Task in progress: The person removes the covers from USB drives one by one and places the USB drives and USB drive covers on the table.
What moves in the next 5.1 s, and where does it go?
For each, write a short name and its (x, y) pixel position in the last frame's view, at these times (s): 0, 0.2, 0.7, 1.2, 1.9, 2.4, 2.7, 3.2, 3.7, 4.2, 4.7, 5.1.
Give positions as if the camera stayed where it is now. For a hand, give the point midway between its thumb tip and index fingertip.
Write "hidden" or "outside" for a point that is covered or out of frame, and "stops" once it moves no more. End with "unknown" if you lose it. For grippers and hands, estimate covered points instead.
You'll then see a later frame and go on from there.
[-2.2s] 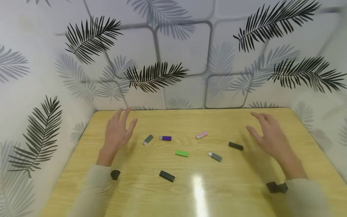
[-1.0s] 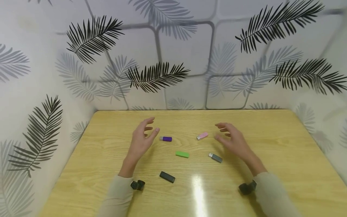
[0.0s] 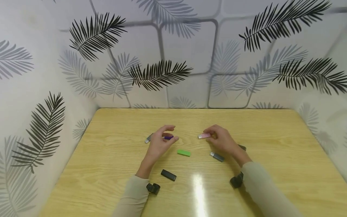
pink USB drive: (205, 136) (204, 137) (202, 137) (202, 137) (200, 139) (197, 140) (198, 140) (198, 142) (198, 142) (198, 143) (215, 135) (214, 135)
clear USB cap: (200, 137) (199, 137) (197, 135) (196, 137) (193, 139) (190, 140) (191, 140) (191, 141) (191, 141) (191, 142) (175, 134) (175, 134)
left hand: (177, 131) (180, 132) (186, 134) (192, 135) (193, 137) (191, 138) (191, 138) (192, 140) (192, 140) (191, 140) (176, 132) (177, 133)
right hand: (204, 134) (204, 135) (201, 135) (200, 136) (200, 138) (197, 139) (198, 139) (198, 141) (199, 141) (200, 141) (215, 135) (214, 134)

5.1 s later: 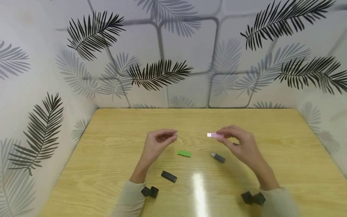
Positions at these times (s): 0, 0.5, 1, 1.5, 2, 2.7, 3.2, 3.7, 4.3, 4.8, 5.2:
pink USB drive: (215, 136) (212, 135) (208, 128) (204, 123) (202, 121) (198, 122) stops
clear USB cap: (175, 135) (179, 135) (181, 128) (184, 122) (182, 122) (185, 122) stops
left hand: (177, 133) (180, 133) (183, 125) (185, 121) (184, 120) (186, 121) (187, 121) (186, 120) (184, 120) (187, 123) (190, 127)
right hand: (215, 135) (211, 134) (208, 127) (204, 122) (201, 120) (199, 121) (198, 121) (200, 121) (203, 121) (209, 124) (217, 129)

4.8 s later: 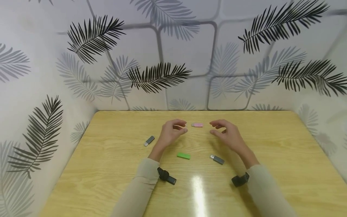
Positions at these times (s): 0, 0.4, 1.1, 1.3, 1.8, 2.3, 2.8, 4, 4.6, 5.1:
black USB drive: hidden hidden (238, 147) (239, 148) (239, 150) (237, 150) (231, 151) (216, 144) (207, 137) (204, 136)
black USB cap: hidden hidden (233, 147) (233, 147) (234, 147) (232, 149) (226, 149) (209, 142) (201, 135) (197, 136)
left hand: (187, 125) (189, 129) (193, 134) (194, 136) (201, 140) (209, 142) (217, 145) (209, 141) (201, 135) (198, 135)
right hand: (208, 126) (216, 131) (229, 142) (231, 143) (235, 147) (233, 148) (228, 149) (214, 142) (206, 136) (203, 136)

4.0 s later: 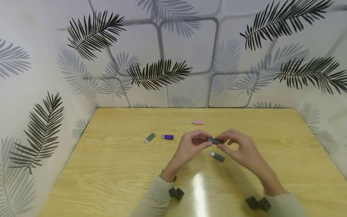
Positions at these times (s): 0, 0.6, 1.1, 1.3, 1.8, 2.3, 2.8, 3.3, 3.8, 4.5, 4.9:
black USB drive: (216, 142) (208, 134) (204, 134) (203, 135) (202, 135) (201, 135) (201, 136) (202, 136) (202, 137) (201, 138) (203, 136)
black USB cap: (210, 140) (201, 133) (197, 133) (196, 134) (194, 134) (194, 134) (193, 135) (194, 136) (194, 136) (193, 137) (182, 132)
left hand: (210, 138) (202, 132) (198, 133) (197, 133) (196, 133) (195, 134) stops
right hand: (215, 140) (207, 134) (203, 134) (202, 134) (201, 134) (201, 134) (201, 135) (202, 136) (202, 137) (202, 137) (208, 135)

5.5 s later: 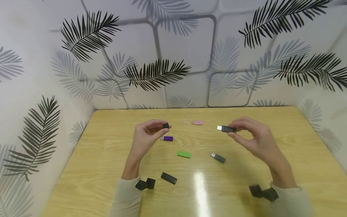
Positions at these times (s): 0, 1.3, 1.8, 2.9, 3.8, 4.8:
black USB drive: (227, 129) (217, 130) (213, 130) (204, 127) (199, 129) (199, 129)
black USB cap: (166, 126) (176, 132) (180, 132) (183, 128) stops
left hand: (169, 126) (178, 132) (181, 131) (185, 127) stops
right hand: (225, 130) (217, 130) (213, 129) (204, 126) (199, 127) (200, 127)

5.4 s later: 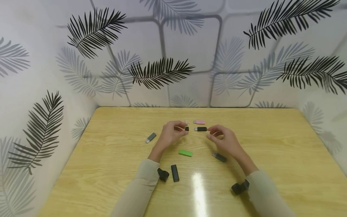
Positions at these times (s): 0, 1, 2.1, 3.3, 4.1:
gray USB drive: (220, 157) (219, 157) (218, 158) (206, 144) (203, 132)
left hand: (187, 128) (193, 138) (209, 151) (202, 142) (197, 131)
right hand: (206, 131) (217, 152) (219, 156) (208, 143) (203, 132)

